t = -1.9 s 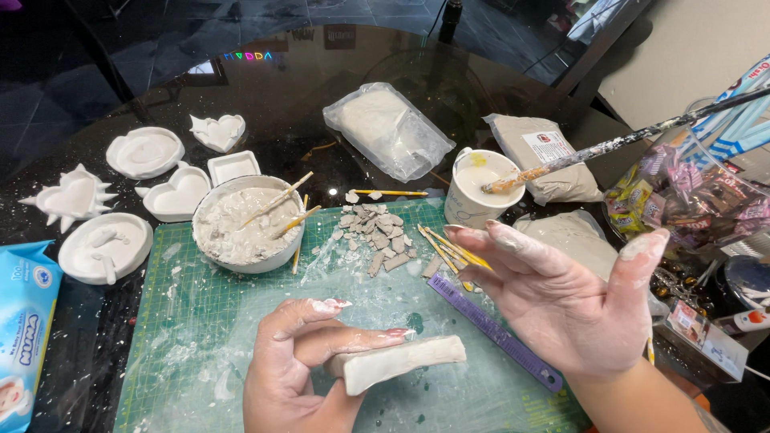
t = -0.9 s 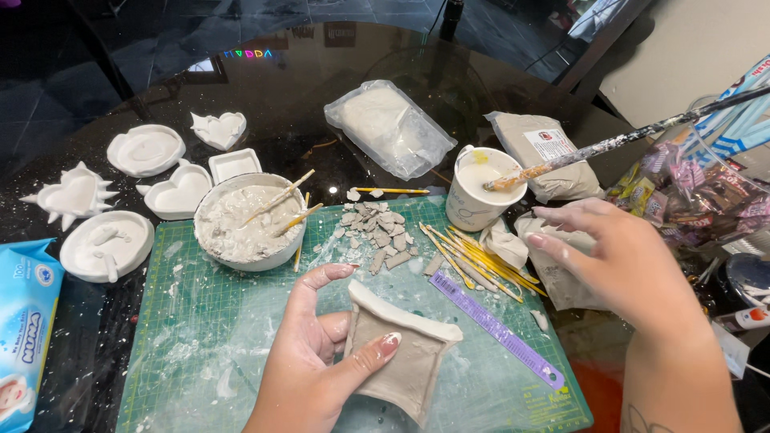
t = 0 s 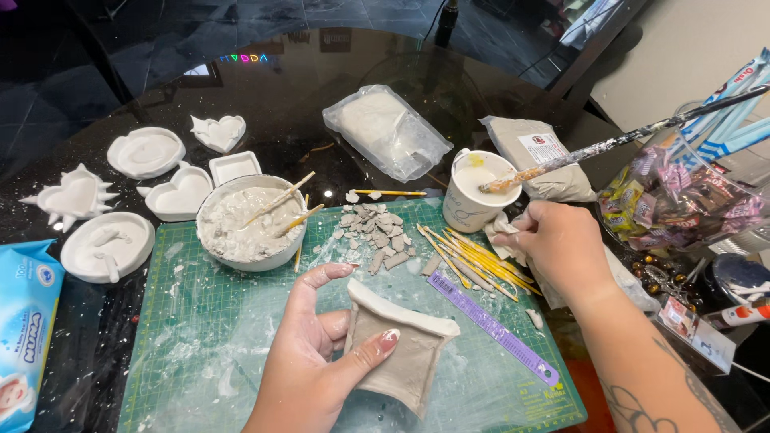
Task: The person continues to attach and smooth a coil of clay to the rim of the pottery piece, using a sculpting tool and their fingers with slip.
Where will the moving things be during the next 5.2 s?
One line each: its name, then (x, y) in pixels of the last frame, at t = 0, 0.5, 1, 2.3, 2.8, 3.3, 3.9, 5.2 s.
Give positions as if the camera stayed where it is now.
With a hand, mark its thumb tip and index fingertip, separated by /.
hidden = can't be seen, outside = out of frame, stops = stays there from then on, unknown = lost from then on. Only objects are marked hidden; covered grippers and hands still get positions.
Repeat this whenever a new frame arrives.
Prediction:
four-pointed gray clay dish: (398, 351) (398, 351) (395, 348) (377, 338) (398, 356) (398, 355) (388, 347) (397, 354)
left hand: (389, 340)/(352, 276) (389, 338)/(353, 276) (388, 336)/(352, 276) (368, 318)/(340, 270) (389, 341)/(362, 282) (389, 342)/(363, 280) (379, 334)/(339, 274) (389, 341)/(346, 277)
right hand: (500, 238)/(527, 239) (500, 230)/(531, 241) (514, 223)/(512, 211) (480, 328)/(464, 274) (441, 365)/(457, 266) (477, 319)/(489, 262) (562, 319)/(445, 290) (551, 264)/(464, 335)

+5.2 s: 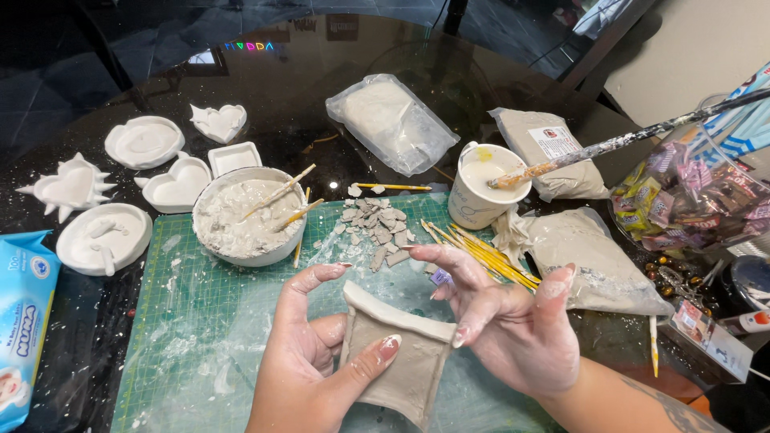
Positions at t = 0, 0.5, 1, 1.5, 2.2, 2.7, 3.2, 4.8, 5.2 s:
four-pointed gray clay dish: (397, 358) (400, 357) (402, 359) (402, 359) (400, 358) (391, 355) (375, 348) (372, 337) (373, 328)
left hand: (389, 345)/(346, 276) (390, 345)/(348, 275) (391, 347)/(351, 278) (391, 348)/(350, 278) (388, 347)/(352, 276) (383, 338)/(363, 272) (365, 332)/(344, 266) (360, 320)/(327, 258) (369, 320)/(317, 255)
right hand: (565, 269)/(469, 344) (482, 350)/(462, 330) (480, 325)/(471, 324) (471, 354)/(468, 338) (480, 339)/(479, 326) (503, 371)/(449, 303) (493, 360)/(442, 301) (494, 432)/(432, 381) (563, 416)/(492, 302)

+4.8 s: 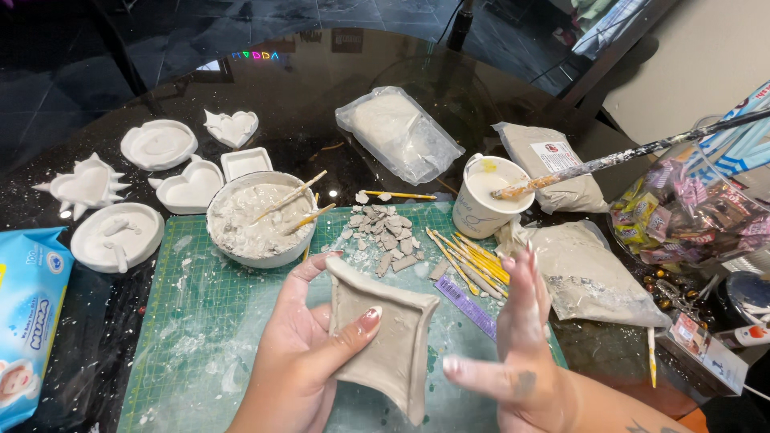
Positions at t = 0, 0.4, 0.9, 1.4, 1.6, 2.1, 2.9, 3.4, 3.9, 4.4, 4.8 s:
four-pointed gray clay dish: (380, 338) (382, 329) (375, 331) (371, 322) (373, 326) (374, 332) (376, 336) (376, 338) (373, 323) (376, 318) (398, 358)
left hand: (370, 321)/(338, 261) (379, 322)/(329, 257) (373, 316)/(328, 255) (368, 311)/(324, 255) (367, 311)/(324, 256) (369, 315)/(333, 266) (374, 320)/(346, 272) (375, 321)/(344, 272) (372, 313)/(335, 253) (375, 317)/(340, 246) (399, 342)/(362, 257)
right hand: (500, 431)/(439, 382) (568, 414)/(500, 305) (490, 424)/(427, 335) outside/(399, 396) outside/(399, 372) outside/(392, 391) outside/(404, 427) outside (540, 364)/(437, 360) (518, 271)/(485, 238) (479, 277)/(452, 257)

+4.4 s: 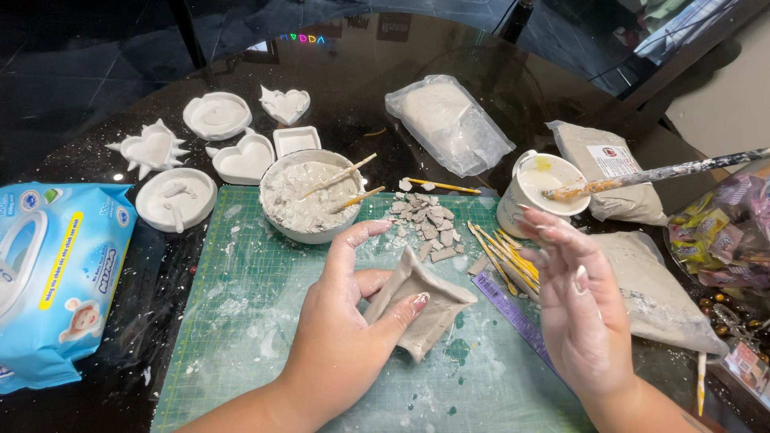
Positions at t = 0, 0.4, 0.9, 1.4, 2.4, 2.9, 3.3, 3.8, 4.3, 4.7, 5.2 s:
four-pointed gray clay dish: (420, 304) (437, 347) (448, 399) (450, 401) (453, 400) (428, 345) (412, 308) (416, 306) (425, 302) (427, 308) (425, 322)
left hand: (419, 303)/(389, 229) (441, 331)/(408, 243) (459, 402)/(422, 263) (460, 405)/(424, 263) (463, 405)/(426, 258) (433, 330)/(394, 254) (414, 298)/(379, 242) (413, 284)/(383, 242) (374, 245)/(395, 238) (395, 255)/(403, 248) (402, 261)/(408, 259)
right hand: (576, 274)/(541, 237) (531, 276)/(502, 253) (486, 349)/(457, 338) (494, 325)/(462, 320) (492, 315)/(478, 327) (555, 255)/(516, 229) (579, 233)/(512, 219) (526, 261)/(467, 245) (541, 253)/(479, 236) (543, 251)/(482, 239) (553, 256)/(502, 223)

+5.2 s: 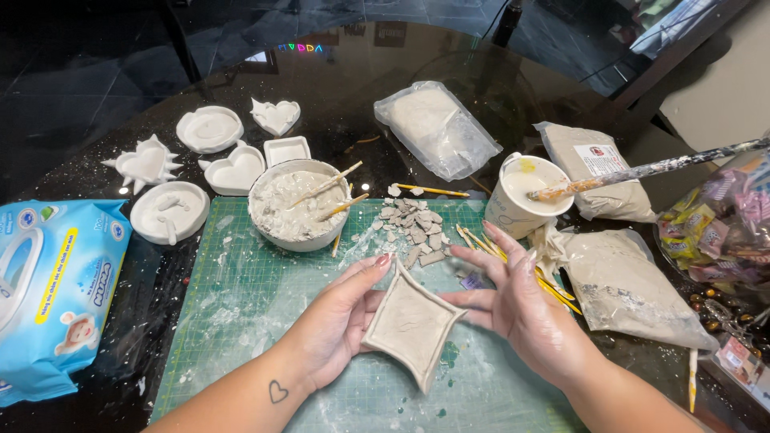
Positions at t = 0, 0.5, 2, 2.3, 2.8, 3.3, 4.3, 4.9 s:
four-pointed gray clay dish: (411, 325) (389, 328) (392, 327) (394, 329) (396, 335) (395, 330) (388, 342) (388, 336)
left hand: (388, 265)/(394, 263) (384, 268)/(387, 261) (381, 261)/(382, 253) (383, 262)/(383, 252) (389, 267)/(386, 256) (388, 265)/(383, 252) (377, 265)/(385, 266) (373, 262)/(385, 263)
right hand: (531, 256)/(486, 225) (586, 254)/(560, 247) (574, 232)/(568, 229) (574, 245)/(581, 253) (559, 232)/(596, 254) (551, 261)/(578, 208) (361, 235)/(366, 178) (349, 157)/(351, 155)

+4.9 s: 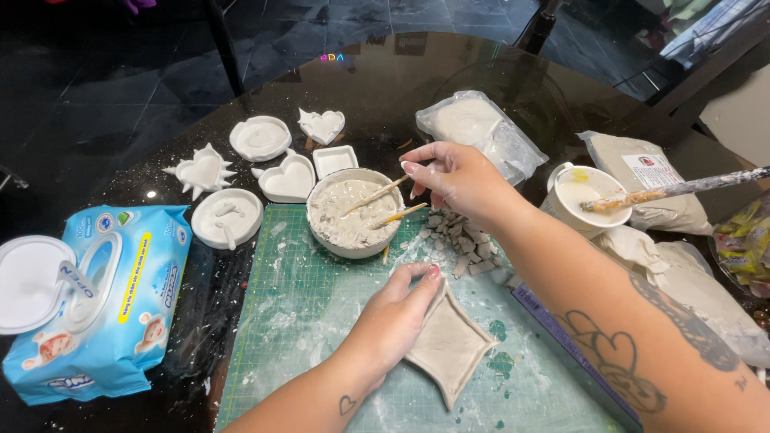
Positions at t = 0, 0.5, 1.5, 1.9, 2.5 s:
four-pointed gray clay dish: (448, 344) (454, 336) (471, 373) (466, 367) (458, 329)
left hand: (434, 270)/(439, 271) (430, 266)/(438, 266) (424, 266)/(458, 289) (421, 265)/(452, 284) (400, 260)/(431, 265)
right hand: (405, 166)/(404, 164) (511, 194)/(511, 175) (449, 361)/(430, 262) (437, 345)/(429, 259) (486, 346)/(460, 270)

